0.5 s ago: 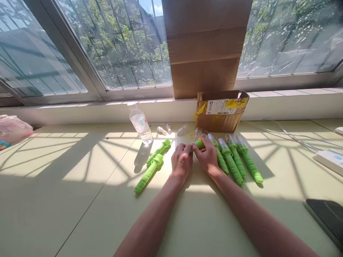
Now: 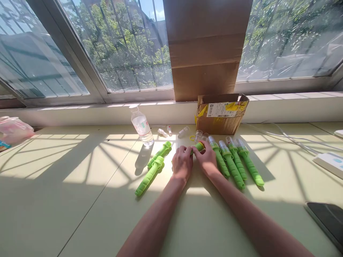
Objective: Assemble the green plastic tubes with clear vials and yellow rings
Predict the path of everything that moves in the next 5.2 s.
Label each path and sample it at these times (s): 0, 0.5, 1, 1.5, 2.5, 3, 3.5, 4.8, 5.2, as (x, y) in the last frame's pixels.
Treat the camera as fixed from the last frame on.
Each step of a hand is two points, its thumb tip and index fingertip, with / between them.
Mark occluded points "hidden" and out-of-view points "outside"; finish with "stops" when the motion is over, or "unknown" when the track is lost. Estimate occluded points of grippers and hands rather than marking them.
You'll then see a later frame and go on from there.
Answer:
green plastic tube: (194, 148) (198, 152) (197, 155) (196, 157) stops
yellow ring: (203, 145) (207, 155) stops
left hand: (190, 153)/(192, 152) (193, 156)/(195, 154) (192, 160)/(194, 159) (190, 161)/(193, 161) (194, 161)/(196, 157) (196, 161)/(195, 155) (197, 161)/(194, 156) (198, 163)/(192, 156) (198, 163)/(187, 165)
right hand: (193, 147)/(198, 142) (198, 152)/(204, 146) (199, 155)/(204, 150) (198, 156)/(205, 153) (200, 158)/(209, 158) (204, 157)/(208, 156) (209, 155)/(207, 157) (209, 159)/(203, 152) (210, 157)/(204, 152)

